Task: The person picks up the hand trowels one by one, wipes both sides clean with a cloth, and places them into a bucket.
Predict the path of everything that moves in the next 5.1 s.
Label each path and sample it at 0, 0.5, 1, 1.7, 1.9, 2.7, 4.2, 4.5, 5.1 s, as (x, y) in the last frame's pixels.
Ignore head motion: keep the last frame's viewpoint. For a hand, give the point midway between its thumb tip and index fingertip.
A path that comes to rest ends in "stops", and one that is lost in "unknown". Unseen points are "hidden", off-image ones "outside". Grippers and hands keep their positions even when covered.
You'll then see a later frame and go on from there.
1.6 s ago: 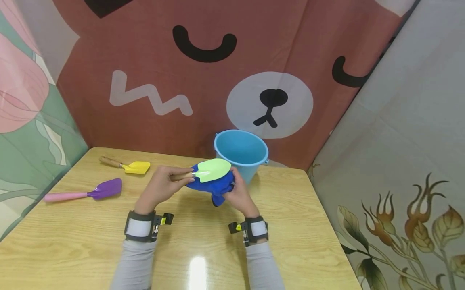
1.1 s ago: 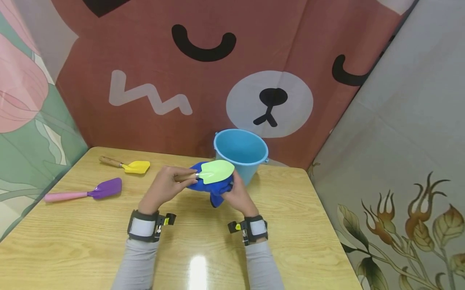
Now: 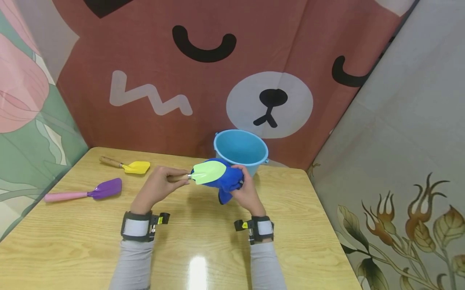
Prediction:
blue cloth: (227, 180) (226, 179) (216, 184) (215, 186) (216, 185) (226, 180) (213, 185) (216, 185) (229, 180)
right hand: (231, 177) (230, 178) (221, 179) (220, 179) (222, 180) (231, 178) (219, 180) (222, 181) (234, 176)

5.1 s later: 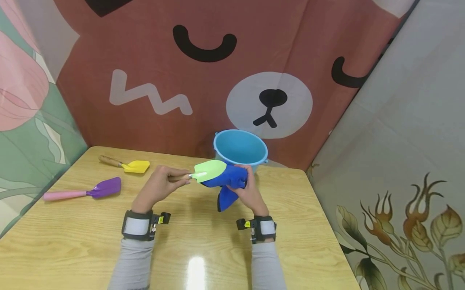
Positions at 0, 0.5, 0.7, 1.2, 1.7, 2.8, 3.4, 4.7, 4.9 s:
green trowel with wooden handle: (198, 173) (190, 172) (192, 168) (215, 157) (228, 148) (228, 149) stops
blue cloth: (229, 180) (240, 182) (248, 190) (256, 204) (254, 205) (250, 204) stops
left hand: (192, 179) (186, 175) (188, 172) (210, 163) (226, 153) (235, 149) (232, 146) (91, 182) (81, 193)
right hand: (234, 175) (251, 183) (258, 187) (269, 202) (268, 204) (264, 205) stops

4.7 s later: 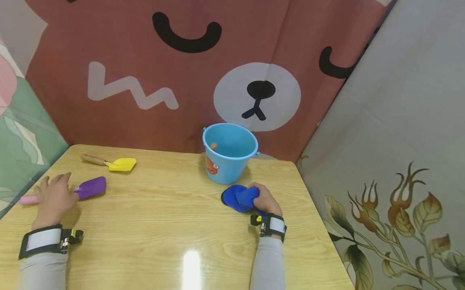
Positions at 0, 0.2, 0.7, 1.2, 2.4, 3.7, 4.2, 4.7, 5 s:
purple trowel with pink handle: (67, 195) (66, 195) (68, 200) (93, 199) (167, 188) (179, 181) (177, 182) (173, 181) (167, 179)
blue cloth: (240, 197) (240, 197) (240, 197) (242, 198) (222, 182) (206, 181) (208, 183) (213, 181) (217, 180)
left hand: (72, 184) (63, 195) (70, 199) (99, 201) (171, 191) (186, 185) (184, 184) (180, 184) (175, 182)
right hand: (255, 198) (255, 198) (255, 198) (255, 197) (227, 181) (202, 181) (206, 184) (212, 183) (215, 183)

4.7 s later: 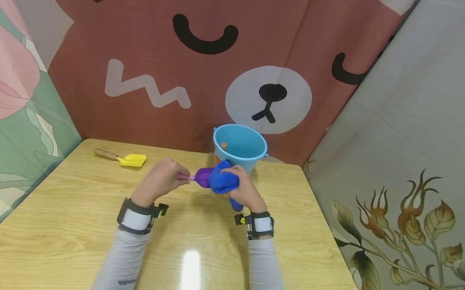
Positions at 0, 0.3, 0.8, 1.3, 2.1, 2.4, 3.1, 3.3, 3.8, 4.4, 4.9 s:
purple trowel with pink handle: (189, 178) (183, 176) (180, 174) (190, 180) (191, 178) (191, 178) (187, 177) (187, 177) (186, 176) (186, 176) (192, 179)
blue cloth: (224, 180) (227, 180) (232, 176) (224, 174) (212, 179) (214, 178) (220, 177) (222, 177) (227, 177) (231, 174) (222, 177)
left hand: (192, 181) (187, 180) (183, 179) (195, 183) (197, 182) (194, 182) (192, 181) (191, 180) (189, 179) (190, 180) (197, 183)
right hand: (222, 182) (225, 183) (232, 177) (225, 175) (213, 182) (215, 182) (223, 181) (224, 181) (231, 181) (235, 178) (221, 178)

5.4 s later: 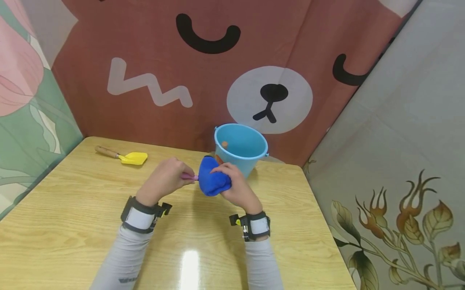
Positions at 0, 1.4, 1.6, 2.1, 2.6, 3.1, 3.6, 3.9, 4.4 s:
blue cloth: (214, 178) (226, 177) (229, 177) (234, 177) (232, 173) (218, 176) stops
right hand: (215, 181) (229, 182) (234, 182) (239, 180) (238, 175) (220, 177) (215, 179) stops

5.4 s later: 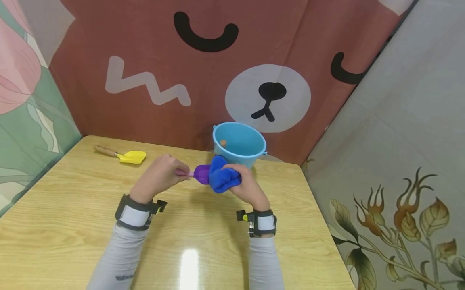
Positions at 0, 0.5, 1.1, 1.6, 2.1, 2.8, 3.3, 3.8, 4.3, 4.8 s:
blue cloth: (223, 176) (228, 175) (233, 175) (228, 171) (214, 176) (215, 176) (221, 175) (223, 174) (229, 177) (232, 171)
right hand: (225, 178) (230, 177) (235, 175) (230, 170) (216, 177) (218, 179) (223, 178) (227, 177) (232, 177) (236, 172)

